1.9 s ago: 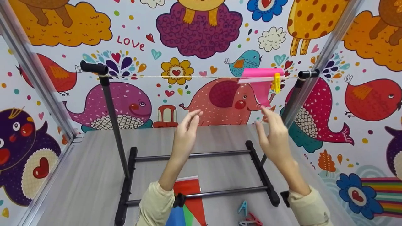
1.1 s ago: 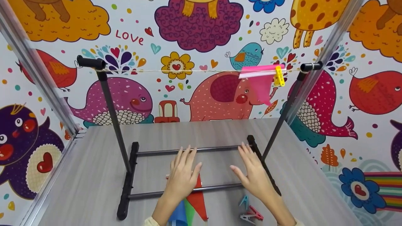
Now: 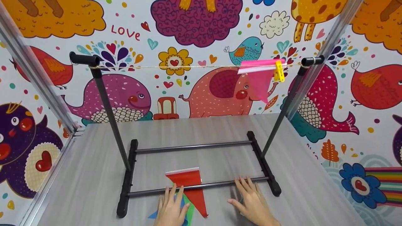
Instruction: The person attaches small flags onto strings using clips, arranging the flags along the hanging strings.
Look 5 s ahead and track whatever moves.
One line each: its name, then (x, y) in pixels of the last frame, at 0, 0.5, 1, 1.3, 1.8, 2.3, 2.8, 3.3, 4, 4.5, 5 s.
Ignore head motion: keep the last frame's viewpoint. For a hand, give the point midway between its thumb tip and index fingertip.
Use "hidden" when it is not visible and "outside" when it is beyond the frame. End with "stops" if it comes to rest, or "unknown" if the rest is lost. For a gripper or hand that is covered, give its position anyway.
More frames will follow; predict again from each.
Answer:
blue triangular flag: (185, 210) (185, 210) (185, 210) (184, 211) (186, 216) (184, 218) (191, 218) (191, 217) (193, 185) (182, 185) (180, 186)
red clothespin: hidden hidden hidden hidden (258, 212) (257, 211) (258, 210) (256, 211) (255, 207) (249, 205) (244, 204)
left hand: (186, 199) (184, 208) (181, 212) (179, 214) (181, 217) (182, 217) (181, 214) (179, 219) (171, 203) (171, 203) (166, 205)
right hand: (232, 191) (235, 204) (245, 209) (250, 211) (260, 220) (257, 218) (261, 216) (255, 215) (258, 213) (250, 210) (247, 212)

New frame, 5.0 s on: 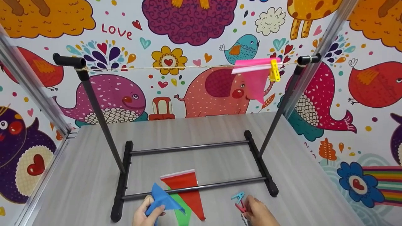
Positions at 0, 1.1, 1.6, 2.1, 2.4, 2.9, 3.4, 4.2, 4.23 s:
blue triangular flag: (164, 200) (176, 207) (178, 209) (177, 210) (176, 211) stops
red clothespin: (241, 206) hidden (244, 200) (248, 201) (247, 200) (248, 198) stops
left hand: (160, 209) (172, 204) (174, 205) (172, 206) (172, 206) (171, 207) stops
right hand: (244, 214) (238, 208) (243, 203) (246, 205) (247, 204) (251, 201) stops

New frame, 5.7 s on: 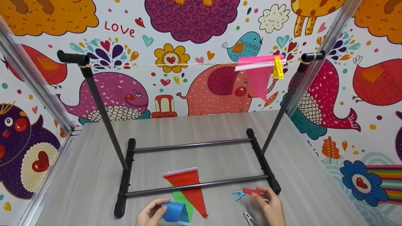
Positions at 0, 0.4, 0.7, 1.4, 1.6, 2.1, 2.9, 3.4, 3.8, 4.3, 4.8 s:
blue triangular flag: (175, 212) (174, 213) (174, 210) (170, 210) (173, 203) (172, 211) (166, 209) (172, 205) (170, 215) (166, 217) (178, 212)

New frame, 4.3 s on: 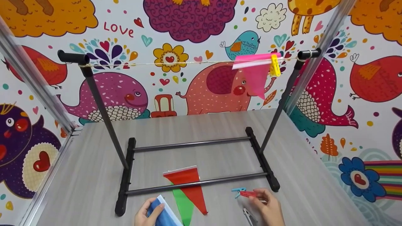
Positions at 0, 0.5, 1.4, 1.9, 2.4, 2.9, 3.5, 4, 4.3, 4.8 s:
blue triangular flag: (166, 215) (178, 209) (169, 198) (165, 185) (166, 171) (164, 167) (167, 155) (168, 156) (165, 144) (170, 129)
red clothespin: (249, 194) (250, 194) (252, 189) (254, 186) (255, 178) (258, 166) (258, 143) (254, 134) (258, 128) (260, 121)
left hand: (162, 203) (164, 205) (157, 194) (152, 181) (151, 173) (150, 169) (154, 157) (155, 150) (150, 141) (157, 126)
right hand: (251, 196) (251, 196) (253, 191) (256, 188) (256, 180) (260, 168) (263, 147) (258, 138) (263, 131) (266, 124)

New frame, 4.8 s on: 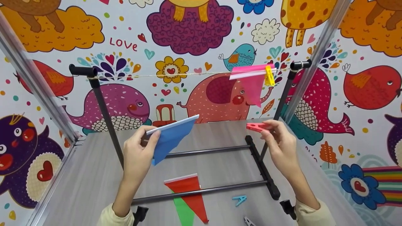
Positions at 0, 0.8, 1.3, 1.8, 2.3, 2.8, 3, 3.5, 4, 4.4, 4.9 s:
blue triangular flag: (171, 136) (177, 122) (175, 118) (176, 112) (180, 112) (182, 111) (181, 112) stops
red clothespin: (256, 127) (254, 119) (254, 110) (251, 101) (248, 96) (244, 83) (243, 80) (238, 74) (236, 71) (236, 71) (233, 70)
left hand: (159, 134) (165, 118) (164, 111) (165, 103) (171, 102) (173, 103) (172, 104) stops
right hand: (262, 130) (259, 123) (259, 115) (258, 104) (254, 98) (250, 87) (248, 83) (243, 76) (239, 74) (238, 75) (236, 71)

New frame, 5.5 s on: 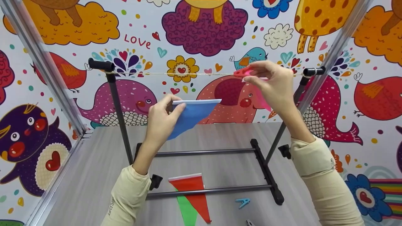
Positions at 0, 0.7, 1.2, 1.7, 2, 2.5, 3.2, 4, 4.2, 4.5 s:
blue triangular flag: (192, 114) (193, 115) (193, 115) (196, 104) (201, 98) (206, 92) (210, 90) stops
left hand: (184, 106) (185, 106) (184, 106) (188, 95) (193, 91) (199, 85) (205, 81) (207, 80) (205, 82) (200, 88)

